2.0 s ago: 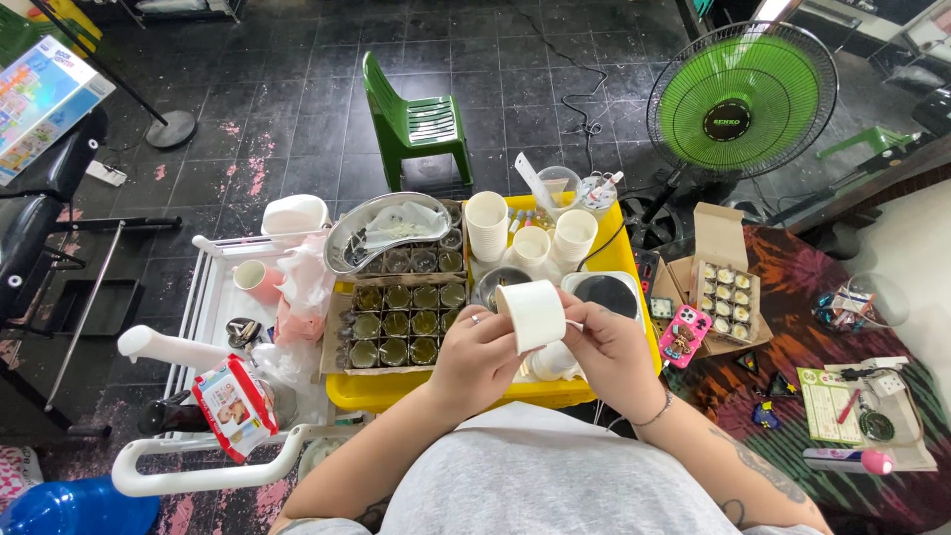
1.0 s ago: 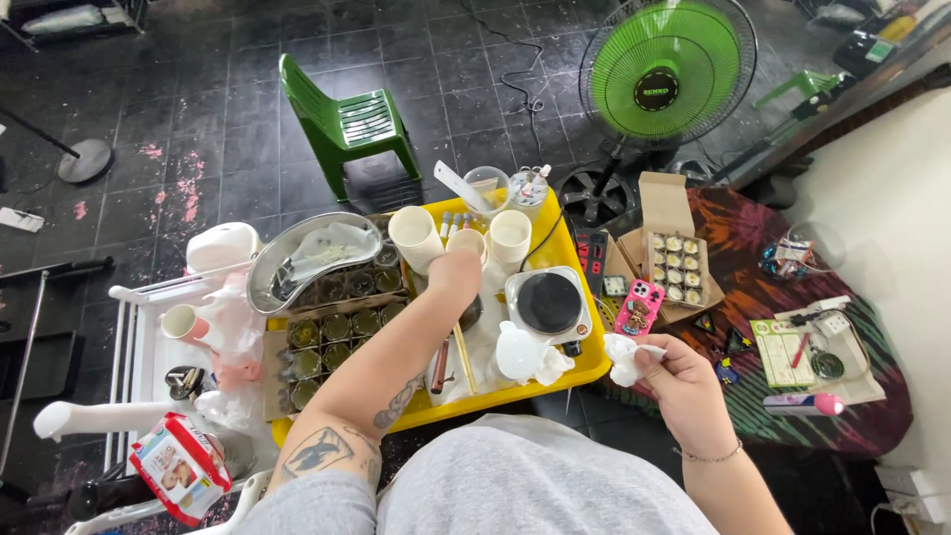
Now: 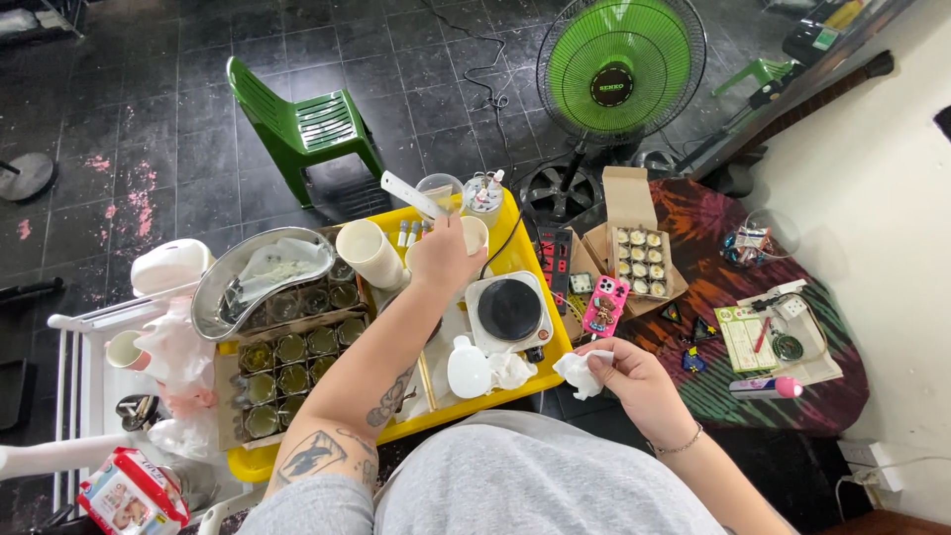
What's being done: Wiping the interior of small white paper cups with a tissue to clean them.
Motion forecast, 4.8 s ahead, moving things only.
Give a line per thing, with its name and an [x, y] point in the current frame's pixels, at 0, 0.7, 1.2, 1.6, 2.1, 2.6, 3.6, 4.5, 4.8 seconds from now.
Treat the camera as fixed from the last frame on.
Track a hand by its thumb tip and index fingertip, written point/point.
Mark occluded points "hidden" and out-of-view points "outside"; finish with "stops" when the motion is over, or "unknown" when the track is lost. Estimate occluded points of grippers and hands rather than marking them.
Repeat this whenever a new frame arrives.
small white paper cup: [473, 235] [470, 234] [472, 234] [466, 229] [472, 273] [457, 279] [453, 309] [448, 318] [445, 318]
small white paper cup: hidden hidden hidden hidden [495, 280] [477, 281] [477, 303] [475, 310] [471, 309]
crumpled white tissue: [581, 372] [577, 365] [572, 363] [569, 346] hidden hidden hidden hidden hidden
left hand: [483, 252]/[454, 213] [481, 251]/[453, 228] [482, 250]/[456, 231] [479, 247]/[451, 218] [482, 293]/[465, 249] [463, 293]/[449, 247] [445, 345]/[462, 282] [442, 355]/[444, 299] [439, 356]/[437, 299]
right hand: [592, 359]/[577, 356] [587, 351]/[575, 350] [578, 348]/[567, 347] [573, 332]/[560, 330] [477, 310]/[489, 247] [467, 308]/[473, 259] [470, 338]/[474, 288] [471, 344]/[461, 290] [468, 345]/[451, 291]

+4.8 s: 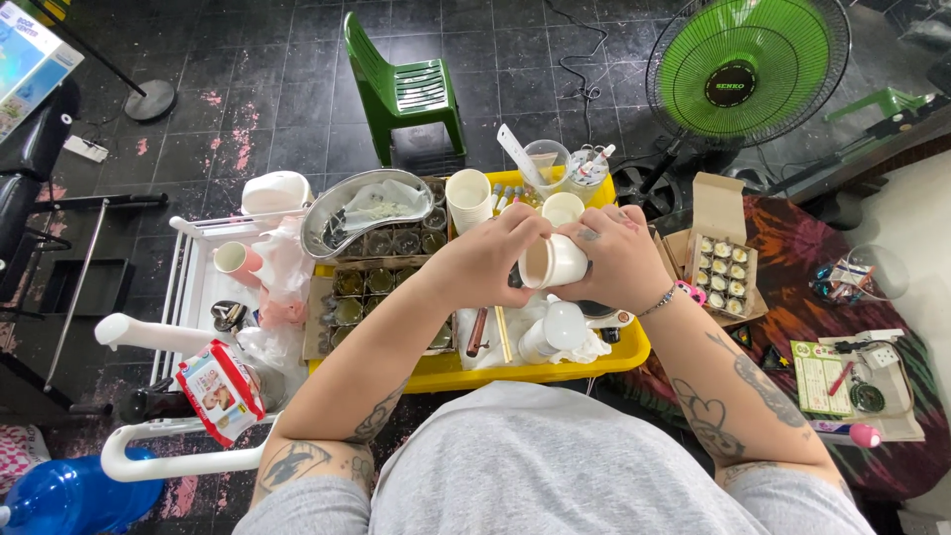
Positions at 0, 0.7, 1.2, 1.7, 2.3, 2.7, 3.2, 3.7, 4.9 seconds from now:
small white paper cup: [545, 262] [553, 261] [555, 261] [566, 247] [561, 247] [559, 250] [564, 251] [479, 214] [463, 285]
small white paper cup: [569, 260] [577, 261] [579, 261] [588, 254] [588, 257] [589, 258] [591, 261] [589, 232] [561, 208]
left hand: [535, 295]/[549, 238] [532, 293]/[558, 246] [531, 295]/[553, 251] [538, 282]/[543, 263] [542, 289]/[553, 275] [542, 287]/[552, 278] [546, 284]/[551, 280] [453, 236]/[456, 237] [447, 303]/[446, 299]
right hand: [557, 295]/[555, 238] [558, 294]/[562, 240] [567, 296]/[566, 239] [562, 291]/[575, 234] [550, 290]/[564, 212] [558, 293]/[559, 216] [558, 292]/[567, 222] [579, 255]/[592, 210] [551, 238]/[567, 221]

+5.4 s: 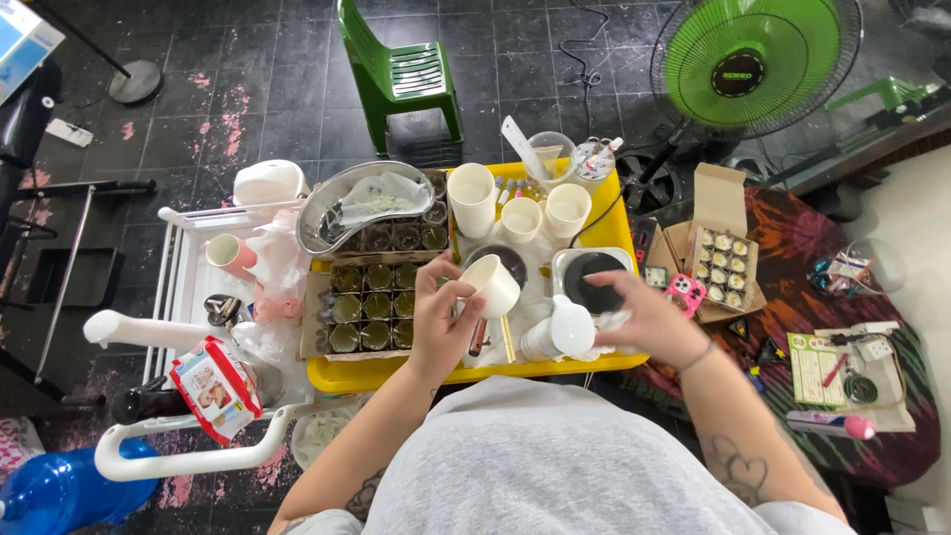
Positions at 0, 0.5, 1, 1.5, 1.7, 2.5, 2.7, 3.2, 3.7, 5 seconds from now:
small white paper cup: [490, 285] [511, 285] [549, 261] [558, 258] [557, 259] [500, 295] [483, 315] [466, 327] [482, 317] [484, 338]
crumpled white tissue: hidden hidden hidden hidden hidden [606, 279] [503, 301] [491, 298] hidden hidden
left hand: [484, 296]/[471, 296] [513, 309]/[510, 301] [545, 290]/[579, 288] [552, 297]/[586, 293] [551, 295]/[585, 291] [522, 325]/[494, 269] [516, 359]/[486, 282] [494, 378]/[462, 302] [518, 361]/[476, 301] [470, 324]/[494, 301]
right hand: [591, 341]/[593, 280] [548, 361]/[558, 295] [545, 354]/[559, 297] [546, 354]/[558, 312] [547, 354]/[558, 310] [605, 306]/[640, 283] [522, 337]/[512, 332] [493, 336]/[481, 319] [504, 323]/[507, 297] [495, 368]/[480, 352]

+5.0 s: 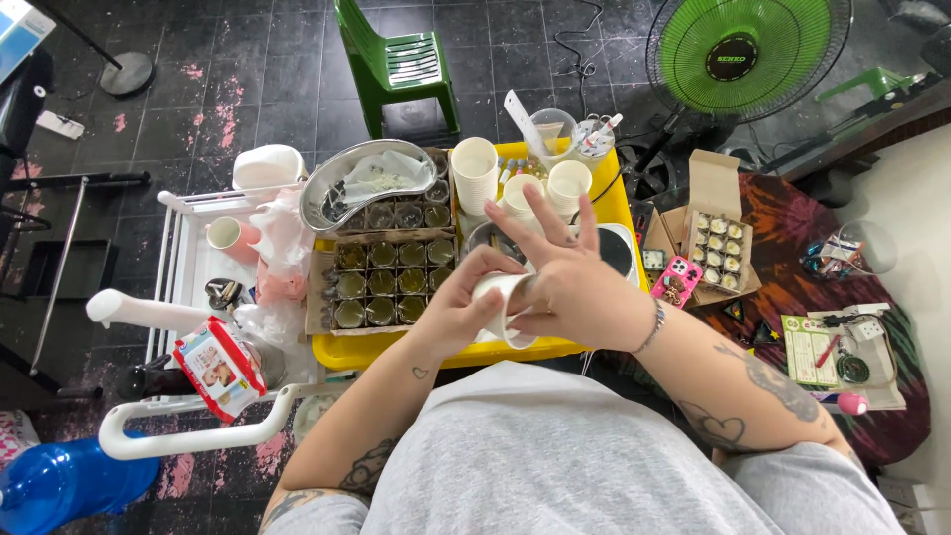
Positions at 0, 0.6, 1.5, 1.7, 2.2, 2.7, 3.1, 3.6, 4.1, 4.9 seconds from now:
small white paper cup: [505, 308] [514, 317] [503, 288] [517, 294] [511, 292] [541, 322] [526, 278] [540, 283] [546, 297] [536, 288]
crumpled white tissue: hidden hidden [523, 290] [527, 306] [523, 348] [572, 286] [573, 281] [554, 278] [555, 253] [557, 287]
left hand: [494, 293]/[514, 273] [509, 261]/[533, 292] [511, 286]/[510, 261] [495, 270]/[512, 261] [447, 261]/[499, 251] [531, 331]/[514, 321] [513, 285]/[509, 282] [530, 298]/[521, 302] [528, 311]/[523, 309] [536, 316]/[534, 301]
right hand: [517, 336]/[503, 321] [516, 307]/[509, 306] [519, 280]/[530, 277] [521, 274]/[521, 278] [517, 337]/[511, 319] [554, 305]/[538, 286] [578, 280]/[578, 249] [552, 261]/[561, 252] [554, 253]/[543, 248] [555, 288]/[554, 259]

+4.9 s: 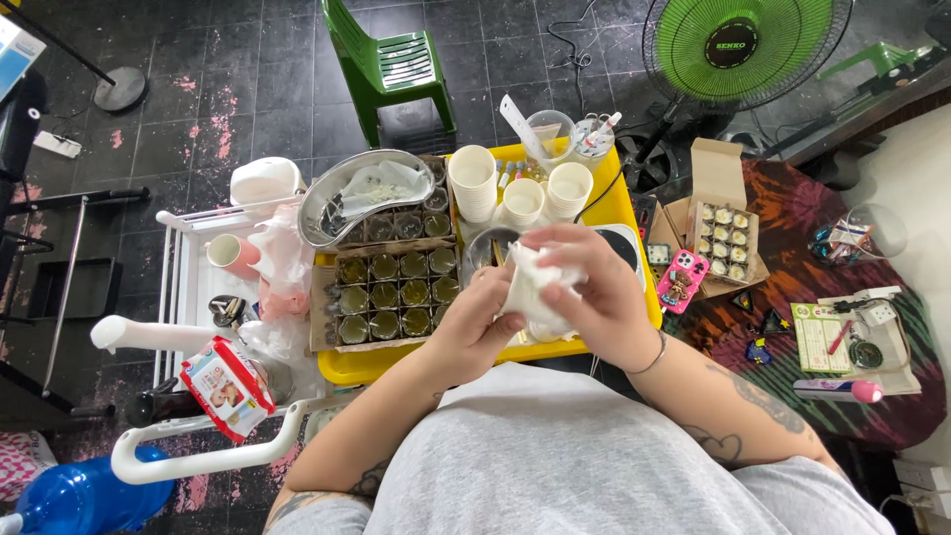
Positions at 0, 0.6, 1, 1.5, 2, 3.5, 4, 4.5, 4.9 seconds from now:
small white paper cup: [526, 290] [531, 286] [558, 308] [523, 200] [520, 183] stops
small white paper cup: [569, 186] [569, 186] [569, 186] [569, 186] [569, 186] [575, 175] [576, 174] [577, 173] [581, 151]
crumpled white tissue: [547, 288] [563, 290] [562, 259] [641, 283] [762, 265] [742, 265] [737, 270] [732, 270] [679, 256]
left hand: [529, 317]/[526, 303] [545, 335]/[535, 315] [551, 355]/[539, 350] [532, 245]/[525, 233] [525, 211]/[525, 200] [576, 201]/[556, 164] [578, 196]/[556, 166] [576, 196]/[556, 161] [583, 173]/[559, 126]
right hand: [545, 289]/[542, 261] [544, 317]/[543, 281] [578, 265]/[556, 244] [668, 276]/[628, 275] [794, 266]/[753, 262] [765, 263]/[730, 259] [761, 268]/[725, 265] [754, 268]/[721, 263] [691, 267]/[676, 263]

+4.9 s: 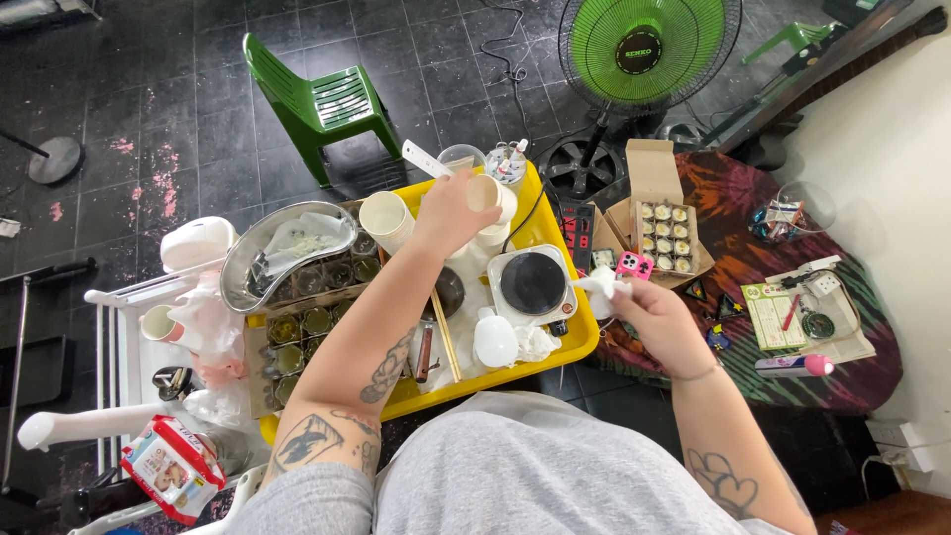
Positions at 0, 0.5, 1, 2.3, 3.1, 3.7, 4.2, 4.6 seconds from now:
small white paper cup: [487, 198] [487, 227] [470, 217] [423, 304] [400, 370] [389, 375] [397, 361] [400, 365]
crumpled white tissue: [602, 287] [552, 195] [514, 174] [508, 287] hidden hidden hidden hidden
left hand: [497, 217]/[467, 172] [490, 230]/[480, 199] [489, 232]/[468, 186] [457, 324]/[429, 255] [458, 375]/[409, 353] [442, 371]/[410, 330] [444, 368]/[427, 337] [453, 378]/[433, 325]
right hand: [613, 297]/[601, 294] [516, 267]/[538, 203] [494, 252]/[508, 196] [525, 308]/[522, 282] [429, 378]/[427, 359] [421, 342]/[427, 316] [433, 365]/[419, 344] [449, 348]/[454, 337]

